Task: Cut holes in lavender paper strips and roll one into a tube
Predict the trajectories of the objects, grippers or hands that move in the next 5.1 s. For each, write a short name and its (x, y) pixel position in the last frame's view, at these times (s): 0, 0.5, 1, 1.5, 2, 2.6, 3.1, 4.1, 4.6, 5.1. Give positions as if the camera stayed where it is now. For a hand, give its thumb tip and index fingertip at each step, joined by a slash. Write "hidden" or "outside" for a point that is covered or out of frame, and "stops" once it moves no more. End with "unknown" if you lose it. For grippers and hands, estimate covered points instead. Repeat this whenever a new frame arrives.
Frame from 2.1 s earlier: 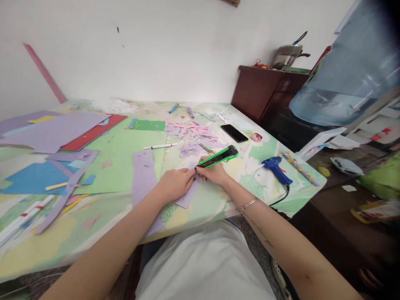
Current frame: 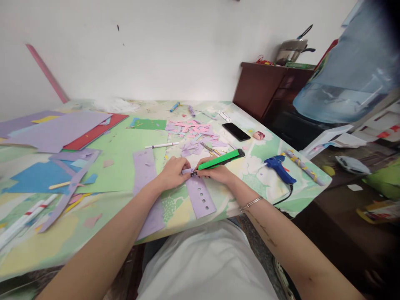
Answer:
green utility knife: (221, 160) (239, 154) (235, 162) (235, 163) (239, 168) (244, 170) (245, 157) (226, 164) (218, 162) (218, 164)
lavender paper strip with a row of holes: (199, 193) (199, 178) (199, 166) (194, 168) (198, 160) (201, 168) (189, 172) (197, 200) stops
left hand: (189, 173)/(190, 169) (186, 158)/(183, 158) (181, 157)/(177, 145) (179, 159)/(177, 153) (179, 170)/(174, 172) (184, 175)/(181, 186) (175, 157)/(170, 155) (185, 174)/(179, 181) (182, 178)/(172, 182) (181, 178)/(173, 181)
right hand: (197, 173)/(198, 172) (208, 157)/(212, 162) (204, 162)/(201, 159) (203, 163)/(200, 160) (211, 158)/(208, 160) (218, 155)/(215, 152) (220, 150)/(217, 148) (198, 173)/(200, 177) (190, 176)/(193, 179) (190, 179)/(191, 179)

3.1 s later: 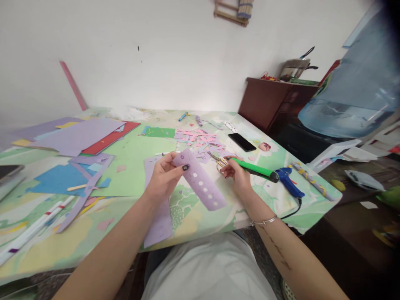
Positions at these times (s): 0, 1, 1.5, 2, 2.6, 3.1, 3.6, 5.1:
green utility knife: (252, 168) (234, 175) (228, 173) (228, 175) (229, 177) (230, 179) stops
lavender paper strip with a row of holes: (200, 181) (204, 209) (205, 207) stops
left hand: (188, 166)/(183, 164) (193, 182)/(186, 189) (190, 187)/(180, 189) (189, 186)/(181, 189) (190, 187)/(182, 189) (192, 186)/(184, 190) (194, 186)/(186, 188) (192, 186)/(186, 188)
right hand: (228, 161)/(225, 159) (206, 182)/(208, 186) (198, 185)/(201, 187) (199, 187)/(199, 188) (200, 189)/(199, 189) stops

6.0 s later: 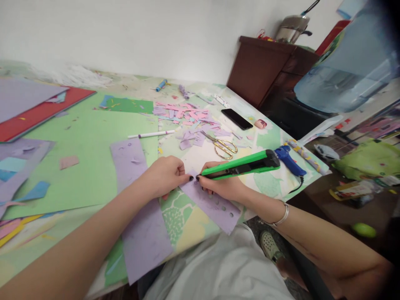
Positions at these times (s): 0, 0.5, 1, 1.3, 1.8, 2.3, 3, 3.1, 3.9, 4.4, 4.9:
green utility knife: (239, 166) (240, 167) (238, 166) (252, 161) (246, 185) (199, 178) stops
lavender paper strip with a row of holes: (210, 201) (211, 202) (211, 202) (210, 196) (198, 164) (193, 115) (187, 149) (185, 150) (193, 161) (180, 119) (198, 109)
left hand: (189, 178)/(181, 181) (191, 177)/(182, 181) (190, 178)/(183, 181) (193, 174)/(183, 179) (187, 141)/(171, 150) (166, 121)/(148, 130) (167, 124)/(148, 130) (172, 127)/(154, 129) (175, 137)/(163, 131) (171, 139)/(167, 136) (176, 141)/(178, 132)
right hand: (200, 179)/(205, 185) (200, 178)/(206, 184) (200, 179)/(205, 184) (211, 161)/(211, 167) (233, 153)/(228, 139) (224, 161)/(213, 154) (184, 123)/(189, 134) (188, 124)/(192, 136) (191, 130)/(192, 140) (200, 130)/(188, 138) (211, 129)/(193, 138)

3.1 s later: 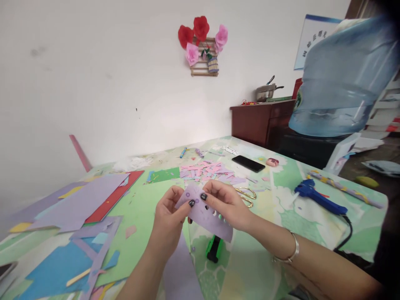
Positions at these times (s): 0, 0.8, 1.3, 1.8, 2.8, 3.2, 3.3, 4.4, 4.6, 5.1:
green utility knife: (216, 240) (216, 240) (216, 240) (216, 240) (216, 240) (216, 240) (216, 240) (258, 163) (282, 151) (250, 212)
lavender paper strip with a row of holes: (205, 212) (211, 221) (198, 194) (207, 186) (210, 183) (202, 185) (196, 185) (236, 211) (239, 233) (233, 244)
left hand: (195, 199)/(185, 202) (198, 206)/(190, 202) (195, 207)/(193, 207) (198, 209)/(198, 202) (202, 209)/(201, 206) (202, 205)/(203, 203) (199, 202)/(199, 201) (208, 224)/(211, 220) (219, 238)/(223, 241) (232, 275)/(228, 251)
right hand: (203, 195)/(207, 201) (205, 201)/(207, 205) (210, 199)/(204, 206) (217, 196)/(207, 205) (209, 196)/(203, 205) (208, 194)/(207, 209) (214, 187)/(210, 204) (263, 173)/(265, 166) (261, 162)/(267, 161) (237, 218)/(229, 215)

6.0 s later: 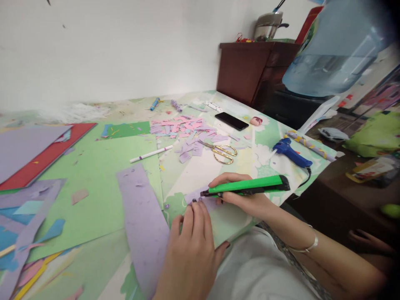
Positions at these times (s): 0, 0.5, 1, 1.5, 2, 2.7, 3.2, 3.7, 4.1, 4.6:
green utility knife: (245, 186) (244, 186) (247, 189) (247, 191) (248, 192) (248, 191) (249, 192) (265, 180) (269, 180) (268, 179)
lavender paper strip with a row of holes: (207, 202) (207, 202) (207, 203) (207, 203) (207, 203) (208, 202) (208, 202) (213, 195) stops
right hand: (222, 195)/(211, 188) (222, 195)/(211, 189) (224, 198)/(211, 191) (222, 198)/(212, 192) (223, 199)/(214, 192) (222, 199)/(214, 193) (223, 199)/(215, 192) (237, 174)/(233, 166) (242, 173)/(237, 166) (242, 174)/(236, 166)

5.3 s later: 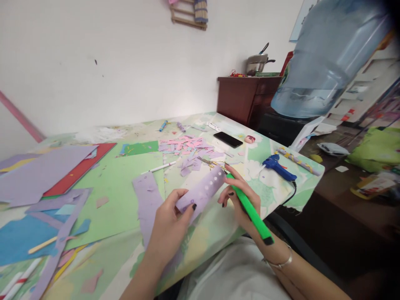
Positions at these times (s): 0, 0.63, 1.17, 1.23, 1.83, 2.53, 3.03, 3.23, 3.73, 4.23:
green utility knife: (248, 207) (230, 218) (236, 224) (236, 225) (277, 190) (216, 181) (222, 179) (227, 183) (225, 183) (229, 186)
lavender paper strip with a row of holes: (201, 194) (203, 188) (204, 192) (204, 192) (208, 196) (202, 205) stops
left hand: (192, 203)/(192, 197) (195, 207)/(198, 205) (196, 211)/(199, 210) (195, 210)/(199, 211) (190, 212)/(197, 203) (216, 234)/(201, 213) stops
right hand: (231, 190)/(226, 182) (203, 205)/(202, 208) (205, 209)/(206, 215) (204, 209)/(206, 215) (265, 171)/(253, 163) (205, 194)/(195, 190) (203, 195)/(196, 193) (203, 200)/(200, 196) (204, 200)/(198, 199) (206, 201)/(199, 200)

